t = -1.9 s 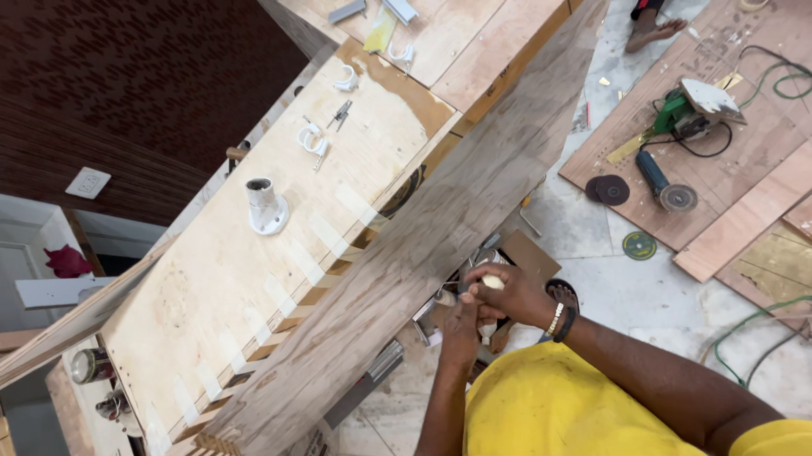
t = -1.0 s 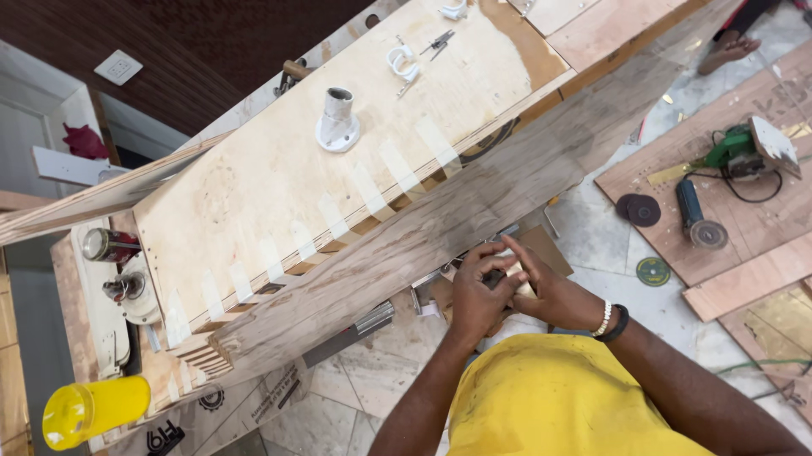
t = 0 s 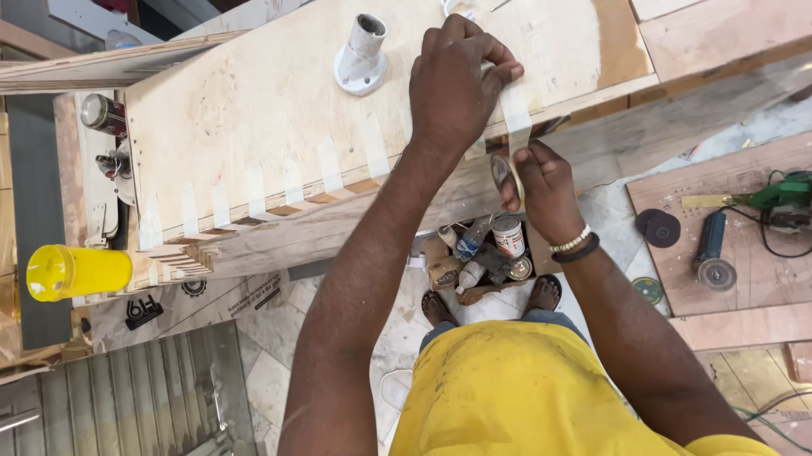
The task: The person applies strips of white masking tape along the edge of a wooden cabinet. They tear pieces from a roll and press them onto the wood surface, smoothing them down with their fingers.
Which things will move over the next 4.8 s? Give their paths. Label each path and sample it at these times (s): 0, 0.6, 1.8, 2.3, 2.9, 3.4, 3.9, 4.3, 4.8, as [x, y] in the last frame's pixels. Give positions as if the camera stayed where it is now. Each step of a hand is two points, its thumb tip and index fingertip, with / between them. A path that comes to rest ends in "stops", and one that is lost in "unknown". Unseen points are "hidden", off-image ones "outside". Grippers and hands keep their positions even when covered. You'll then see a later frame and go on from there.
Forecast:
roll of white masking tape: [507, 181] hidden [517, 262] [550, 270] [557, 269] [556, 276] [577, 272] [576, 260] [540, 258]
left hand: [520, 72]/[504, 65] [518, 152]/[507, 102] [497, 134]/[503, 95] [499, 139]/[507, 93] [527, 147]/[507, 94] [518, 144]/[502, 102] [455, 169]/[457, 156] [470, 157]/[470, 147] [502, 148]/[510, 140]
right hand: [519, 149]/[501, 157] [507, 164]/[493, 166] [523, 228]/[508, 235] [559, 239]/[545, 243] [568, 238]/[556, 242] [565, 247]/[552, 250] [591, 244]/[578, 245] [594, 232]/[579, 234] [554, 227]/[540, 231]

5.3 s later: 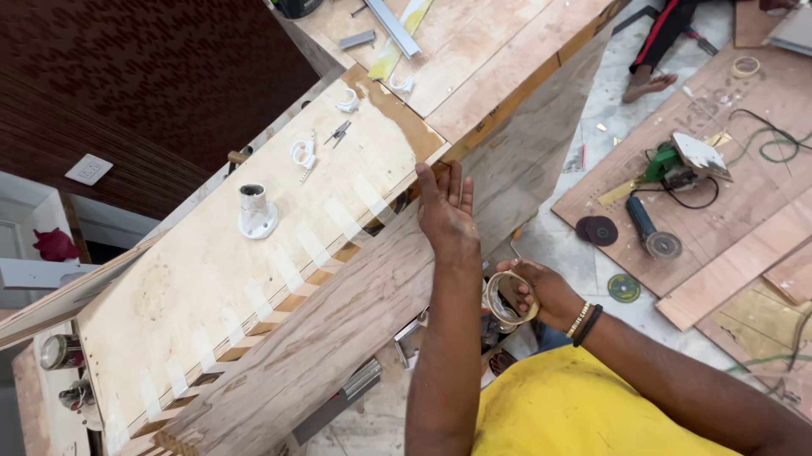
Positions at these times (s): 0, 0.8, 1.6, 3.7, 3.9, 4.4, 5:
roll of white masking tape: [510, 298] [604, 159] [641, 5] [534, 199] [509, 236] [475, 297] [461, 264]
left hand: [419, 169]/[435, 165] [482, 144]/[487, 148] [529, 130]/[536, 127] [353, 272]/[364, 273] [315, 288]/[314, 288] [485, 300]/[458, 281] [455, 240]/[440, 236]
right hand: [515, 263]/[503, 271] [601, 135]/[597, 119] [623, 31]/[626, 23] [566, 193]/[564, 202] [509, 247]/[507, 248] [490, 319]/[448, 262] [463, 268]/[443, 248]

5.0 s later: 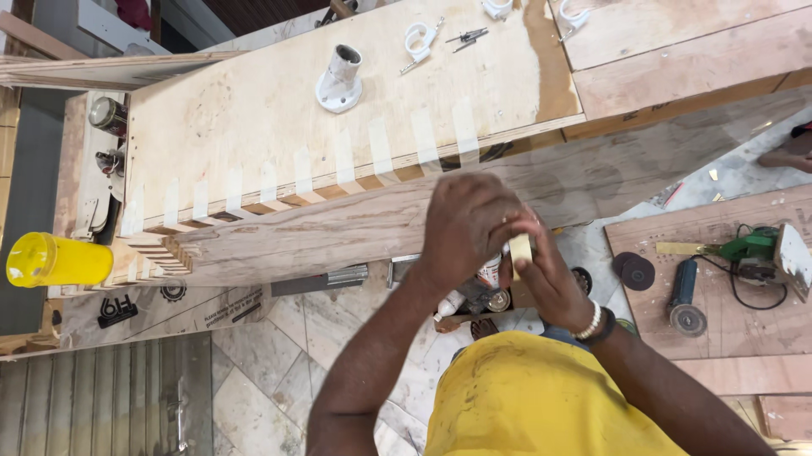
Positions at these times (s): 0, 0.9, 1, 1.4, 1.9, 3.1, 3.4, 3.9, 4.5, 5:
roll of white masking tape: [519, 253] [492, 209] [495, 211] [507, 220] [478, 239] [562, 307] [552, 305] [557, 304] stops
left hand: [531, 230]/[518, 217] [521, 124]/[508, 104] [522, 162]/[512, 128] [497, 166]/[499, 126] [505, 173]/[499, 132] [500, 197]/[506, 172] [493, 197]/[507, 162] [534, 139]/[558, 145] [539, 132]/[561, 141] [548, 126]/[559, 130]
right hand: [516, 258]/[507, 229] [500, 184]/[496, 190] [501, 195]/[494, 197] [505, 199]/[499, 205] [501, 191]/[504, 213] [580, 273]/[567, 277] [568, 273]/[554, 275] [571, 268]/[554, 271] [573, 271]/[557, 275] [576, 271]/[561, 274]

